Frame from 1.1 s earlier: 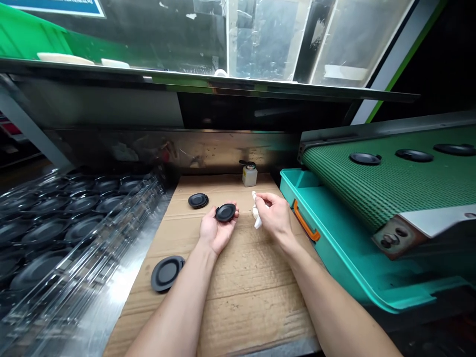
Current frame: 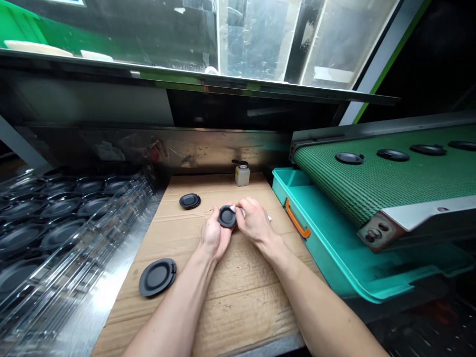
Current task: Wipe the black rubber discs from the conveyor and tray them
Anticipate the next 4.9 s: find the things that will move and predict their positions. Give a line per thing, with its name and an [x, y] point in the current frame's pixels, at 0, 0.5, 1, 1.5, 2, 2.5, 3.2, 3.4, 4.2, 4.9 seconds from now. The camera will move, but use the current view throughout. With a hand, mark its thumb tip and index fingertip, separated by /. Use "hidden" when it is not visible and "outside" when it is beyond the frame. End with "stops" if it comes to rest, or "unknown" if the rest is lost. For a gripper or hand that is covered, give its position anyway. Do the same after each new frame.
black rubber disc: [227, 216] [232, 219] [216, 212] [220, 210] [221, 211] [223, 208] [221, 214] [222, 217] [231, 232] [231, 232]
twisted white cloth: [234, 209] [239, 207] [250, 242] stops
cream sponge pad: [256, 213] [253, 210] [249, 207] [215, 221] [232, 209] [220, 216] [244, 202] [233, 217] [253, 210] [253, 209]
left hand: [218, 207]/[230, 205] [223, 207]/[234, 204] [206, 206]/[216, 201] [216, 207]/[225, 200] [215, 206]/[224, 199] [221, 207]/[228, 199] [210, 208]/[223, 204] [215, 205]/[228, 205] [201, 204]/[192, 184] [197, 209]/[192, 184]
right hand: [237, 210]/[235, 213] [240, 206]/[238, 209] [245, 213]/[245, 204] [218, 219]/[214, 211] [228, 214]/[233, 198] [222, 215]/[223, 205] [245, 197]/[246, 195] [233, 212]/[234, 208] [251, 207]/[252, 205] [250, 207]/[252, 205]

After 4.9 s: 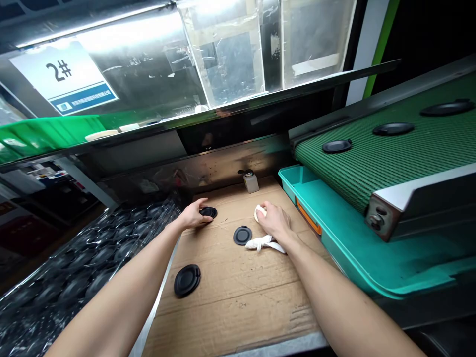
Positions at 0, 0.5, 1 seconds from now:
black rubber disc: [208, 212] [198, 239] [196, 248]
left hand: [213, 219]/[208, 198] [185, 231]/[207, 224] [181, 241]/[205, 234]

